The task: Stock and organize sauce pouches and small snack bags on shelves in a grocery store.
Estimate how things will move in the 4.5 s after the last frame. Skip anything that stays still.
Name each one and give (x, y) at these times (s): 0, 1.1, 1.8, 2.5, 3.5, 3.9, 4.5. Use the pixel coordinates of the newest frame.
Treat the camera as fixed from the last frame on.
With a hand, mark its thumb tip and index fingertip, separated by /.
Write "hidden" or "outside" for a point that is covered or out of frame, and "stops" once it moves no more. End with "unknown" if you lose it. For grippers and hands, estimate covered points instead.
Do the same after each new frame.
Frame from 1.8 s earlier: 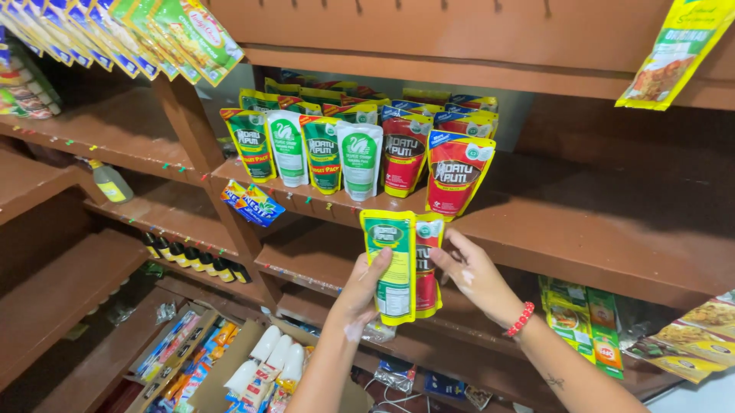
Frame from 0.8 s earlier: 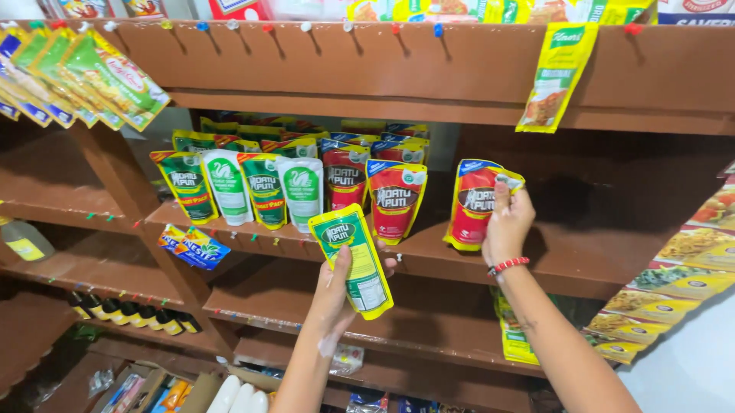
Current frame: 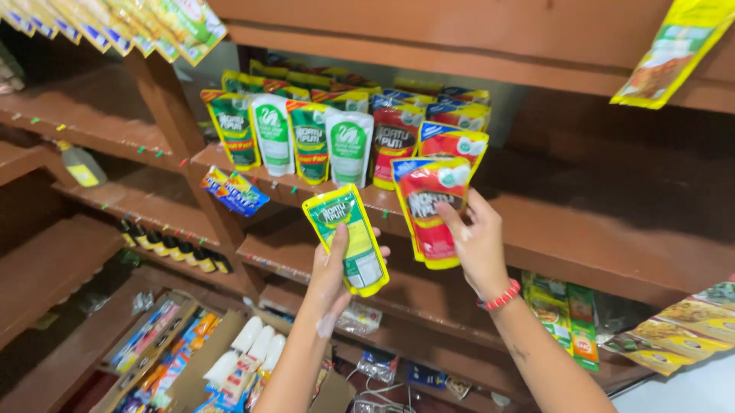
green and yellow Datu Puti pouch: (347, 240) (355, 214) (390, 165) (389, 173) stops
red Datu Puti pouch with blue corner: (433, 211) (392, 170) (443, 177) (441, 179) (445, 168) (487, 171) (499, 162)
red Datu Puti pouch with blue corner: (454, 149) (454, 149) (525, 187) (531, 201) (532, 124) (532, 124) hidden
left hand: (340, 225)/(363, 220) (348, 200)/(364, 198) (396, 155)/(385, 134) (437, 216)/(450, 189) (445, 208)/(445, 194) (443, 220)/(451, 198) (484, 229)/(490, 210)
right hand: (440, 204)/(442, 190) (408, 177)/(427, 150) (537, 192)/(531, 184) (504, 218)/(519, 212) (482, 175)/(481, 182) (500, 180)/(496, 186) (514, 175)/(512, 176)

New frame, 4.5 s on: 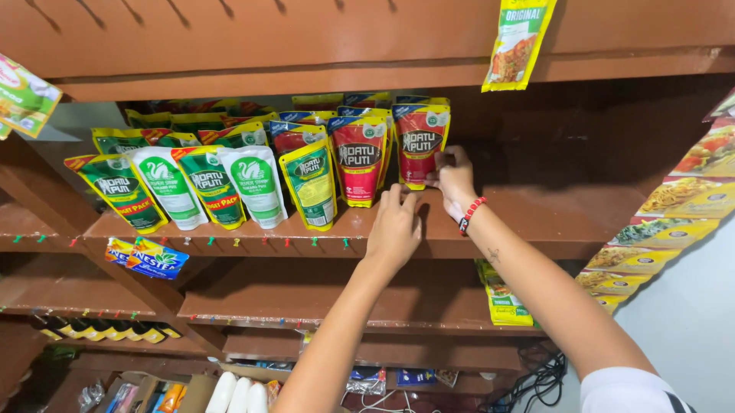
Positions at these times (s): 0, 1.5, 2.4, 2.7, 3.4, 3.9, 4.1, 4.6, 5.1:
red Datu Puti pouch with blue corner: (420, 143) (335, 173) stops
left hand: (415, 221)/(416, 200) (278, 281)/(255, 248) outside outside outside outside outside outside outside
right hand: (440, 154)/(439, 155) (309, 228)/(316, 208) outside outside outside outside outside outside outside

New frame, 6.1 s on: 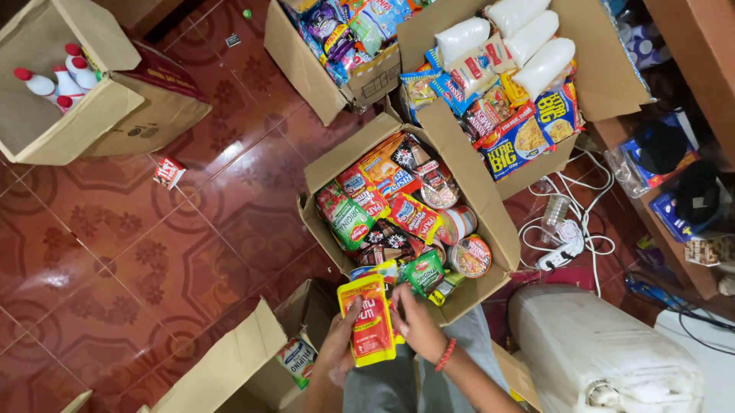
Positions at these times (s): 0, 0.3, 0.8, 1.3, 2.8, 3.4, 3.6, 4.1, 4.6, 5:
red and yellow Datu Puti budget pack: (367, 320) (357, 322) (338, 334) (398, 330) hidden hidden hidden hidden hidden hidden
dark red Datu Puti soy sauce pouch: (388, 281) (380, 302) (364, 322) outside hidden hidden hidden hidden hidden hidden
green Datu Puti budget pack: (446, 287) (446, 287) (443, 299) (588, 359) hidden hidden hidden hidden hidden hidden
left hand: (356, 299)/(369, 300) (344, 303)/(360, 302) (322, 316)/(345, 310) (376, 311)/(428, 290) unknown
right hand: (392, 310)/(396, 299) (426, 297)/(428, 285) (444, 295)/(444, 298) outside/(570, 286) unknown

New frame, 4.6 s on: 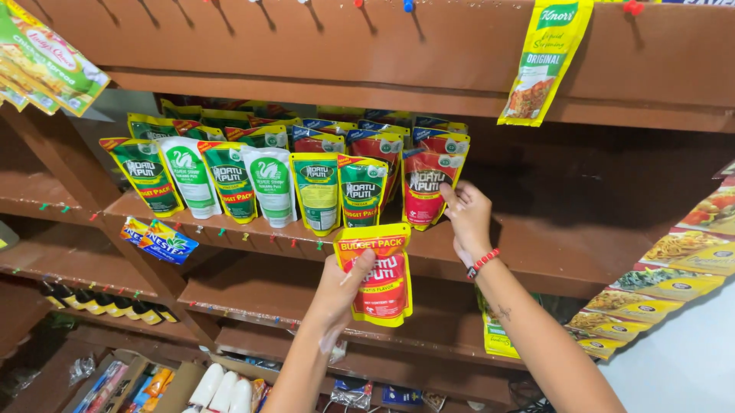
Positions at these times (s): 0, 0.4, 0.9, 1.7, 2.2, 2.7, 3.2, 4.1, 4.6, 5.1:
red and yellow Datu Puti budget pack: (377, 274) (416, 263) (426, 213) (422, 209) (427, 214) hidden hidden hidden hidden hidden
dark red Datu Puti soy sauce pouch: (428, 189) (447, 180) (447, 180) (447, 180) (447, 180) hidden hidden hidden hidden hidden
left hand: (370, 252)/(381, 246) (424, 243)/(423, 233) (418, 247)/(419, 223) (444, 256)/(444, 237) (419, 315)/(431, 290) outside outside outside outside outside
right hand: (444, 186)/(444, 184) (437, 266)/(428, 258) (427, 222)/(434, 215) (446, 188)/(444, 191) (464, 249)/(470, 245) (246, 375)/(246, 376) outside outside outside outside

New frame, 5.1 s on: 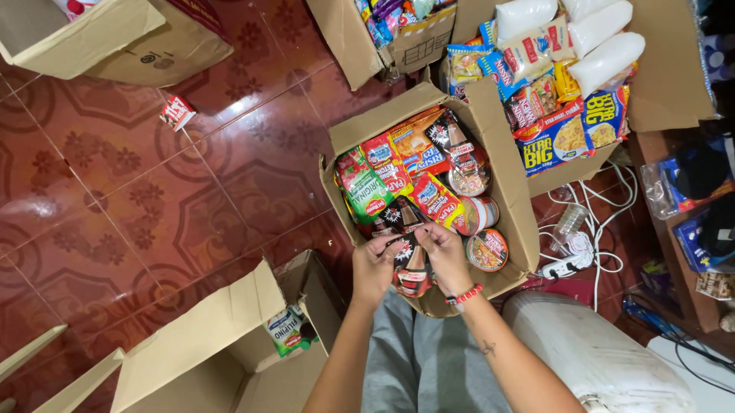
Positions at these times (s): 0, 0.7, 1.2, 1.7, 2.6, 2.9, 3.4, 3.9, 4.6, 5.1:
black Mang Tomas sauce pouch: (410, 264) (362, 271) (373, 247) (392, 261) (353, 296) (345, 284) (361, 262) (441, 364) hidden hidden
black Mang Tomas sauce pouch: (396, 216) (396, 239) (407, 253) (400, 254) (358, 299) (350, 286) (365, 265) (442, 348) hidden hidden
black Mang Tomas sauce pouch: hidden hidden hidden hidden (414, 228) (414, 229) (444, 235) (604, 376) hidden hidden
left hand: (402, 243)/(402, 239) (346, 263)/(354, 262) (359, 245)/(362, 233) (382, 255)/(380, 241) (335, 291)/(337, 286) (328, 282)/(328, 278) (346, 261)/(347, 253) (409, 353)/(408, 317) unknown
right hand: (416, 232)/(411, 236) (414, 236)/(421, 224) (412, 250)/(411, 254) (403, 258)/(412, 240) (425, 237)/(440, 217) (427, 244)/(434, 235) (463, 246)/(462, 234) outside unknown

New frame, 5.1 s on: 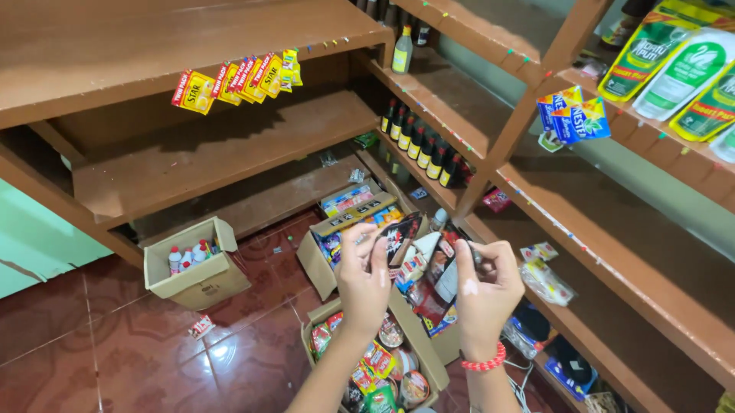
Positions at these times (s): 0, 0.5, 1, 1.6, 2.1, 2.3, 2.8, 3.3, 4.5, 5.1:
black Mang Tomas sauce pouch: (396, 239) (410, 264) (413, 265) (424, 285) (428, 297) (430, 306) (456, 324) (512, 336) outside outside
black Mang Tomas sauce pouch: (401, 241) (413, 266) (416, 268) (428, 288) (431, 300) (433, 309) (460, 325) (523, 359) outside outside
black Mang Tomas sauce pouch: (442, 275) (419, 268) (421, 269) (431, 286) (434, 298) (435, 309) (462, 326) (548, 358) outside outside
left hand: (382, 241)/(374, 228) (404, 256)/(399, 227) (402, 243)/(406, 231) (411, 238)/(415, 233) (430, 259)/(428, 260) (431, 263)/(430, 262) (449, 279)/(453, 283) (528, 351)/(523, 328) outside outside
right hand: (462, 245)/(467, 255) (419, 254)/(419, 247) (421, 272)/(419, 257) (418, 275)/(434, 260) (433, 276)/(439, 269) (442, 273)/(445, 273) (495, 274)/(476, 278) (587, 307)/(562, 304) outside outside

